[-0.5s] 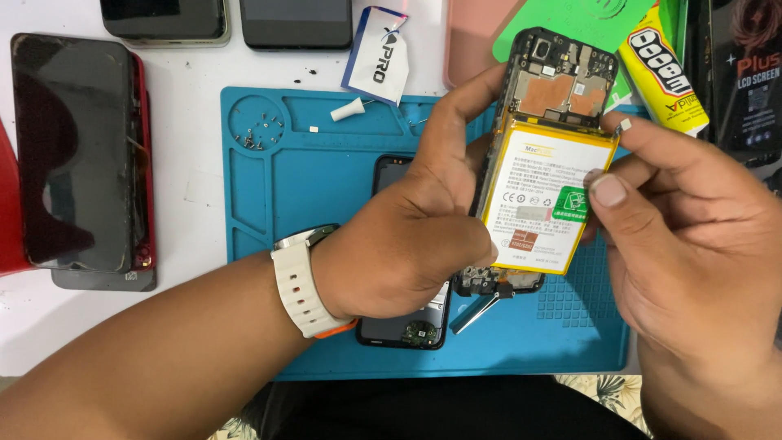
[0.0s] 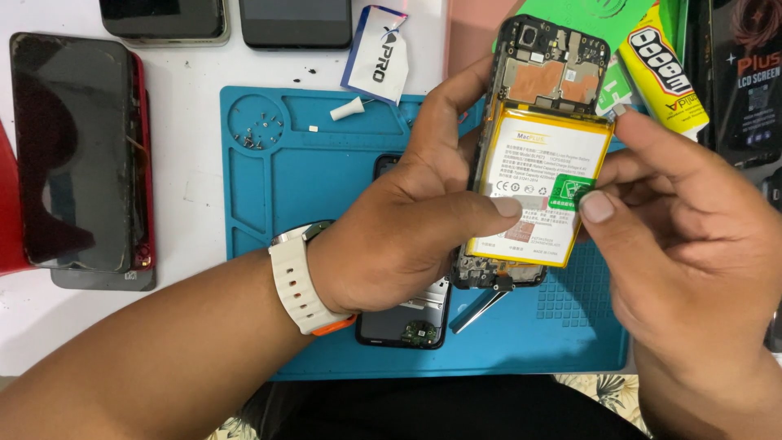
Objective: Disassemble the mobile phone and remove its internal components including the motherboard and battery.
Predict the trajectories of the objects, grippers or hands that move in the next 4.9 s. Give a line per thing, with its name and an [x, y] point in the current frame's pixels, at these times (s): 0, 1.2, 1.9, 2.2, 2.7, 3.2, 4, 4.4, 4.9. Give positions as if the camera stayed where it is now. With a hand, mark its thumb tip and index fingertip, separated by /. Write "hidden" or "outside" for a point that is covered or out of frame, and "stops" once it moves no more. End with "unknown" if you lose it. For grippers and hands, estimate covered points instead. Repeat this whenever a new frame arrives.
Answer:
opened phone with yellow-edged battery: [535, 155] [545, 150] [525, 139] [499, 138] [480, 132] [492, 140] [444, 104] [456, 106] [497, 120]
curved metal tweezers: [480, 309] [480, 309] [480, 309] [480, 309] [499, 322] [653, 256] [601, 264] [594, 227] [604, 179]
left hand: [518, 210]/[509, 61] [515, 166]/[530, 83] [522, 174]/[510, 67] [530, 185]/[487, 83] [499, 127]/[492, 62] [511, 149]/[497, 67] [482, 124]/[426, 30] [478, 123]/[434, 43] [502, 154]/[483, 65]
right hand: [589, 197]/[628, 116] [560, 215]/[578, 175] [539, 233]/[574, 201] [568, 259]/[573, 225] [524, 319]/[519, 305] [664, 254]/[689, 259] [601, 280]/[640, 312] [588, 248]/[616, 270] [607, 186]/[615, 168]

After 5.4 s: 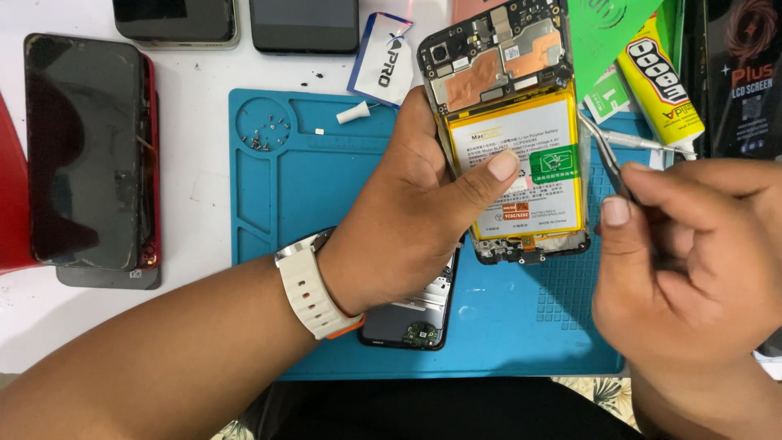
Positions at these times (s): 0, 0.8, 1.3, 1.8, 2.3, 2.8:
opened phone with yellow-edged battery: [511, 132] [526, 142] [530, 141] [535, 166] [547, 173] [540, 168]
curved metal tweezers: [618, 181] [629, 174] [639, 170] [623, 184] [642, 188] [640, 191]
left hand: [514, 161]/[497, 82] [522, 182]/[511, 83] [525, 183]/[516, 86] [532, 195]/[507, 79] [534, 203]/[538, 118] [533, 199]/[531, 104]
right hand: [618, 191]/[636, 168] [626, 187]/[654, 164] [654, 195]/[647, 158] [619, 184]/[635, 156] [620, 198]/[637, 170] [622, 178]/[652, 157]

